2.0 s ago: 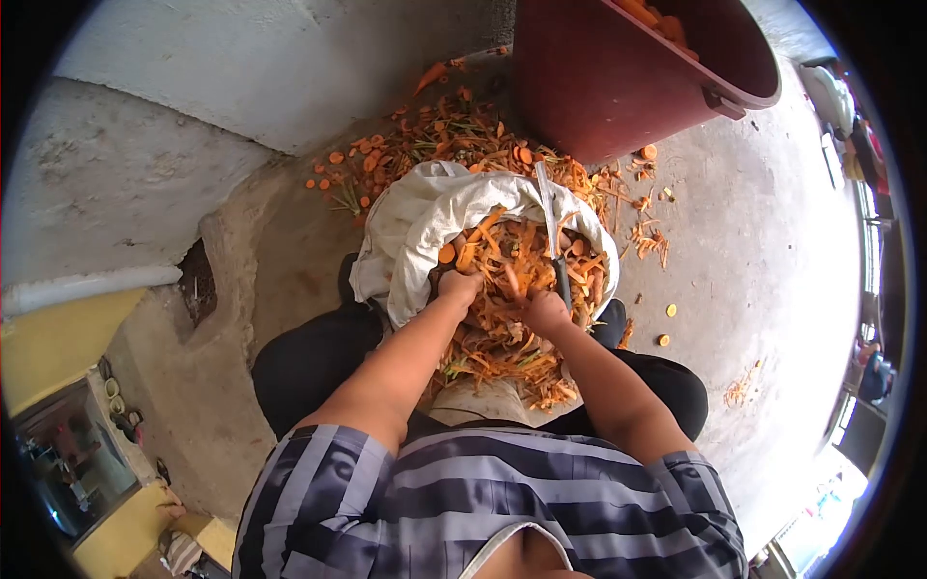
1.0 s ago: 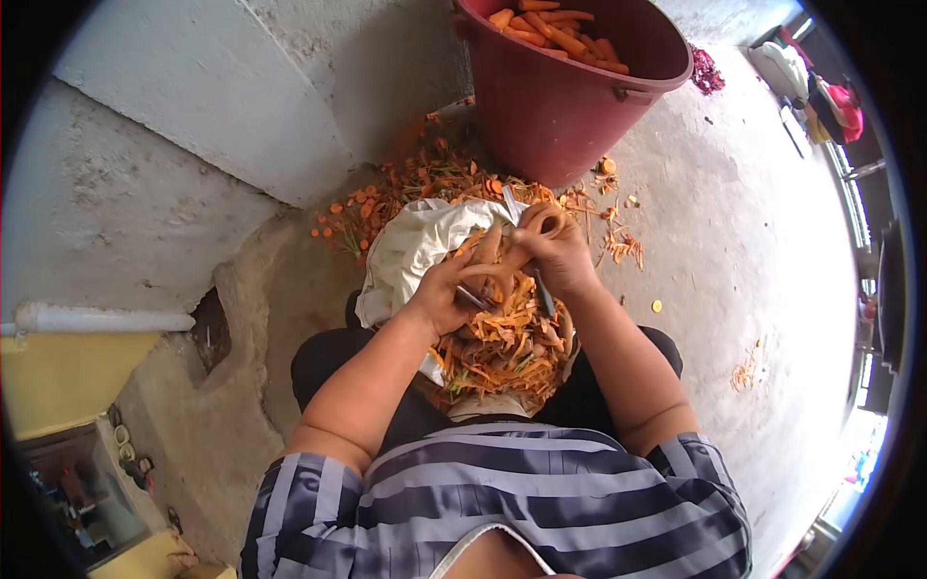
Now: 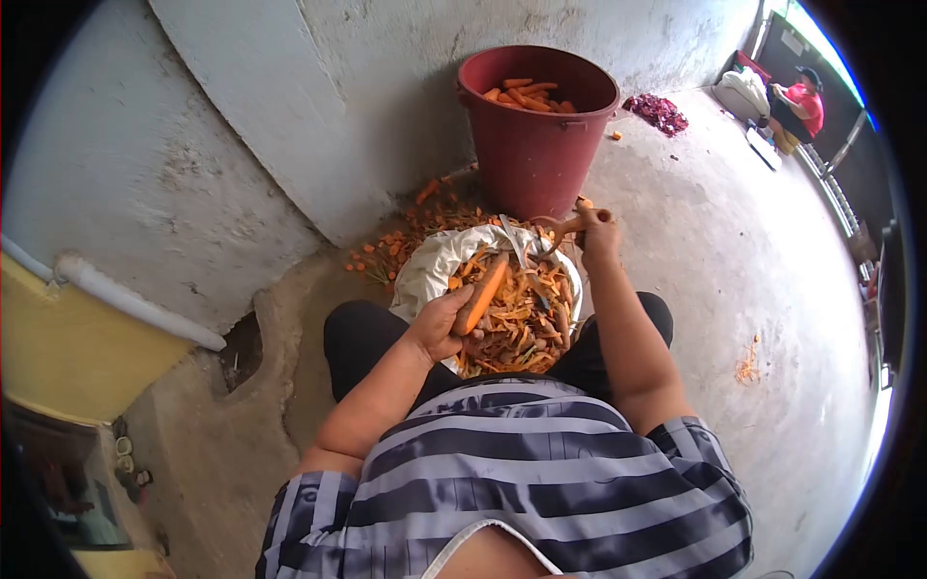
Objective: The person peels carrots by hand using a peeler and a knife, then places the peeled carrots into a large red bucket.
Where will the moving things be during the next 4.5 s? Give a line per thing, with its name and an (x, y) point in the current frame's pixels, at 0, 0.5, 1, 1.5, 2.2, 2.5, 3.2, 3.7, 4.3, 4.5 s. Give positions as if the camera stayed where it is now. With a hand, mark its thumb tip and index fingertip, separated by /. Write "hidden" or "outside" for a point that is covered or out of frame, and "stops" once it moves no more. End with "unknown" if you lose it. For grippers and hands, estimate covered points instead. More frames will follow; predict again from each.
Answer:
peach Y-shaped peeler: (562, 229) (542, 235) (553, 239) (558, 236) (514, 278) (560, 231) (507, 287) (519, 261) (551, 232) (499, 298)
long tapered carrot: (482, 292) (482, 305) (503, 297) (503, 304) (496, 305) (499, 303) (495, 310) stops
left hand: (467, 285)/(485, 294) (469, 295)/(490, 300) (495, 289)/(511, 294) (496, 292)/(512, 299) (494, 283)/(510, 288) (497, 289)/(509, 296) stops
right hand: (580, 203)/(583, 211) (557, 207)/(562, 216) (562, 212)/(565, 219) (568, 208)/(572, 215) (523, 242)/(528, 249) (572, 207)/(575, 215) (513, 250)/(518, 257) (528, 229)/(532, 237) (561, 208)/(565, 217) (506, 262)/(511, 266)

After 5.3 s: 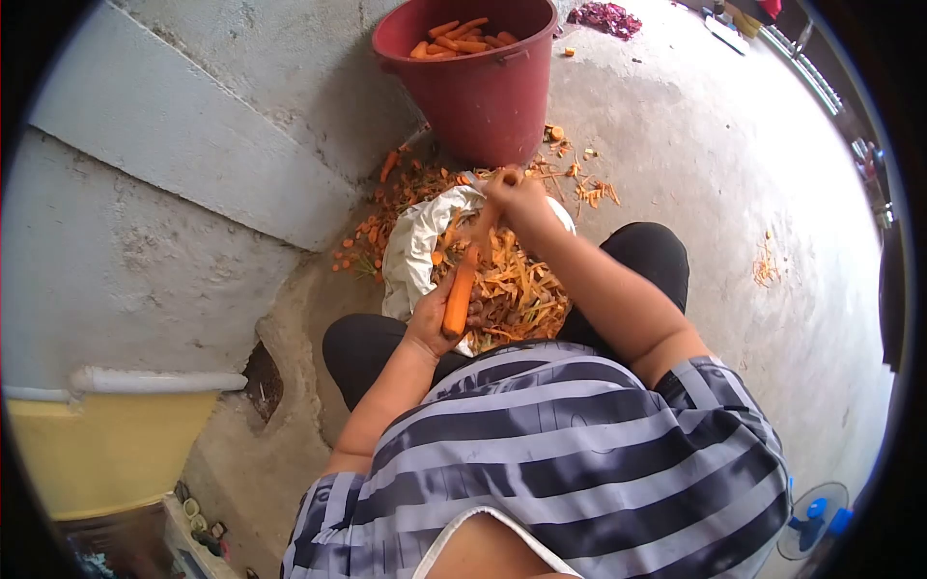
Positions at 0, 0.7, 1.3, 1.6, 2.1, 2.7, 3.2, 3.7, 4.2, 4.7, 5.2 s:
large black-handled knife: (501, 204) (494, 197) (495, 198) (492, 191) (483, 220) (469, 231) (446, 256) (455, 235) (468, 224) (484, 251) (498, 264)
long tapered carrot: (461, 292) (443, 258) (453, 250) (455, 259) (459, 270) (458, 265) (445, 284) (452, 268) (461, 263) (466, 268) (423, 117)
left hand: (451, 271)/(473, 274) (436, 243)/(455, 249) (450, 240)/(458, 237) (454, 251)/(459, 240) (465, 272)/(463, 250) (467, 274)/(458, 252) (439, 249)/(458, 248) (438, 257)/(444, 253) (470, 275)/(459, 264) (474, 275)/(459, 275) (415, 122)/(414, 112)
right hand: (477, 190)/(488, 196) (519, 232)/(524, 226) (502, 229)/(518, 219) (499, 233)/(497, 223) (483, 255)/(494, 233) (473, 249)/(490, 256) (462, 308)/(484, 259) (458, 269)/(479, 259) (472, 260)/(496, 253) (479, 252)/(493, 272) (494, 282)/(517, 295)

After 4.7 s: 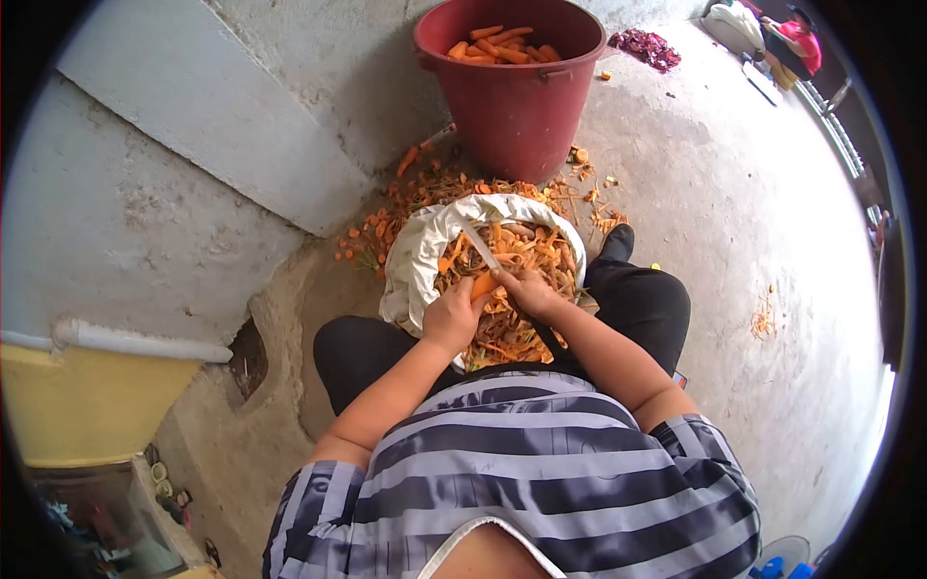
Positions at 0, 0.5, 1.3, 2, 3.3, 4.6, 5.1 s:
large black-handled knife: (501, 275) (508, 286) (478, 259) stops
long tapered carrot: (479, 288) (462, 126) hidden hidden hidden hidden hidden
left hand: (486, 297)/(471, 294) (453, 130)/(452, 118) (455, 282)/(456, 282) (462, 272)/(464, 248) (464, 268)/(456, 255) stops
right hand: (495, 274)/(505, 295) (502, 303)/(522, 318) (558, 255)/(569, 260) (470, 272)/(468, 263) (561, 260)/(567, 250) (478, 241)/(480, 206) (548, 246)/(559, 243)

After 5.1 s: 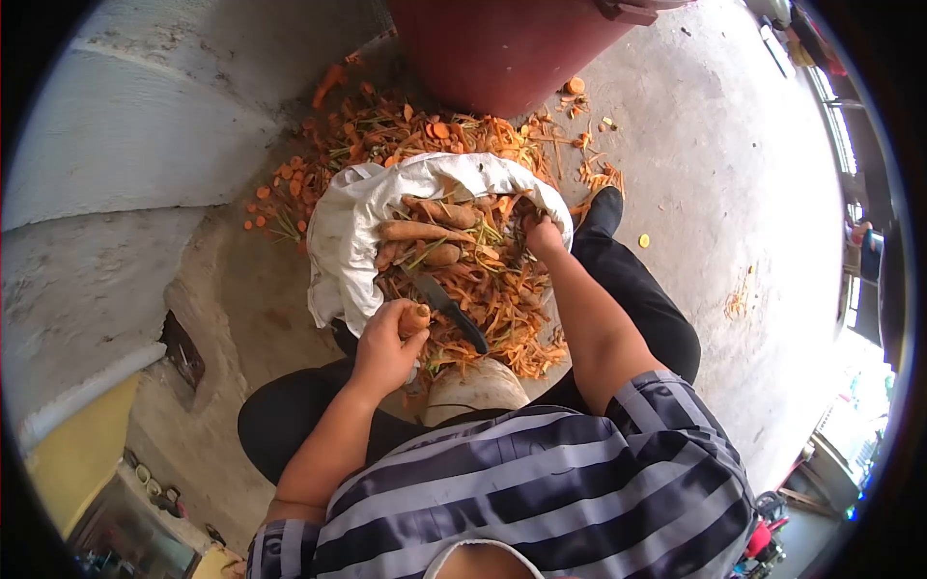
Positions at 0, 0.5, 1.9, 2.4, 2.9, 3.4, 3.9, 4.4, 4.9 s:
short thick carrot: (413, 320) (423, 309) (423, 319) (415, 324) (400, 330) (417, 311) (407, 315) (364, 326) (329, 333)
plump unpeeled carrot: hidden hidden hidden hidden hidden hidden (539, 256) (454, 177) (412, 196)
left hand: (424, 334)/(412, 310) (433, 322)/(422, 297) (433, 333)/(422, 306) (422, 336)/(408, 310) (409, 344)/(395, 318) (427, 322)/(415, 298) (418, 325)/(405, 302) (378, 338)/(361, 318) (346, 340)/(332, 325)
right hand: (529, 226)/(543, 219) (513, 205)/(524, 220) (522, 284)/(530, 259) (516, 257)/(546, 238) (456, 195)/(471, 173) (534, 273)/(543, 263) (536, 247)/(536, 255) (443, 190)/(448, 172) (449, 282)/(465, 276)

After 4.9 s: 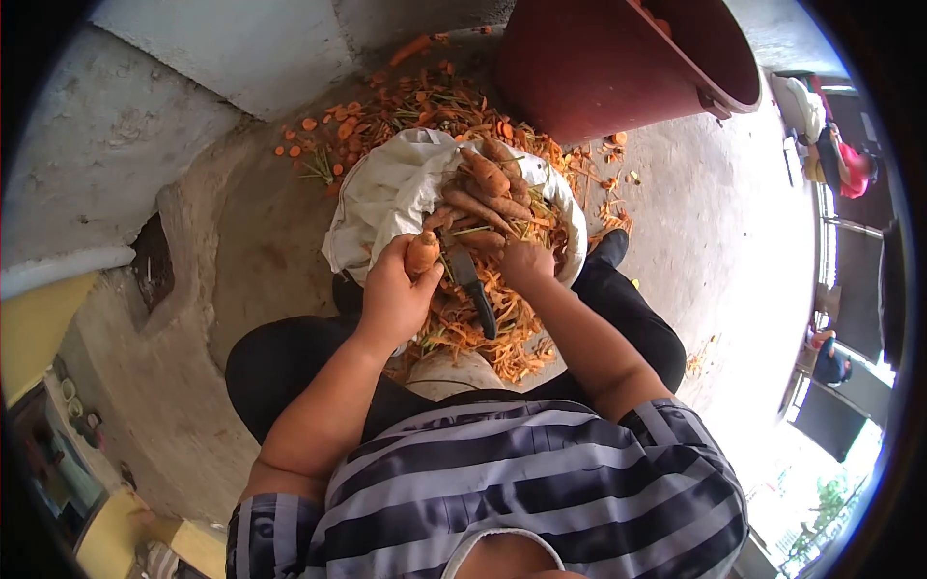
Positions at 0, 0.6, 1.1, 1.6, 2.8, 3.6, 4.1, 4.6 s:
peach Y-shaped peeler: hidden (506, 283) (618, 355) (642, 410) (615, 304) (605, 276) (594, 310) (543, 420)
short thick carrot: (420, 255) (414, 245) (482, 330) (530, 423) (499, 362) (501, 375) (495, 374) (492, 356)
left hand: (438, 266)/(425, 249) (438, 253)/(429, 247) (476, 295)/(509, 310) (557, 404)/(565, 385) (507, 326)/(532, 329) (514, 335)/(531, 337) (514, 334)/(534, 337) (498, 323)/(520, 324)
right hand: (501, 257)/(513, 257) (509, 286)/(511, 293) (649, 332)/(652, 327) (696, 366)/(681, 361) (646, 252)/(639, 249) (629, 230)/(625, 224) (626, 258)/(618, 254) (568, 345)/(568, 329)

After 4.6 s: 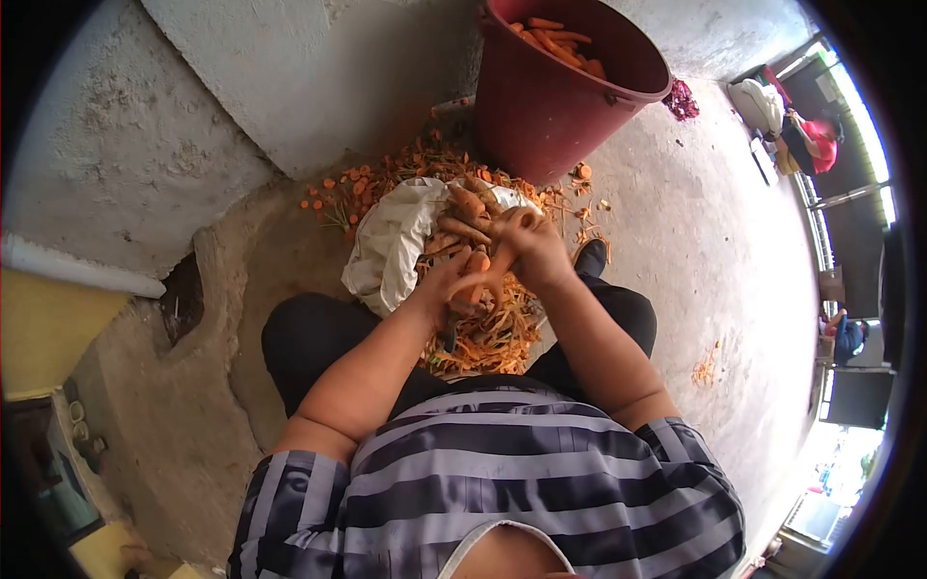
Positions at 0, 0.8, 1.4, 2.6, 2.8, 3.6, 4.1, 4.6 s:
peach Y-shaped peeler: (495, 268) (516, 239) (497, 259) (491, 276) (530, 211) (514, 221) (492, 262) (497, 256)
right hand: (501, 217)/(503, 217) (529, 191)/(528, 195) (500, 217)/(502, 217) (491, 235)/(490, 232) (540, 178)/(543, 186) (519, 194)/(521, 197) (494, 217)/(496, 218) (497, 217)/(496, 217)

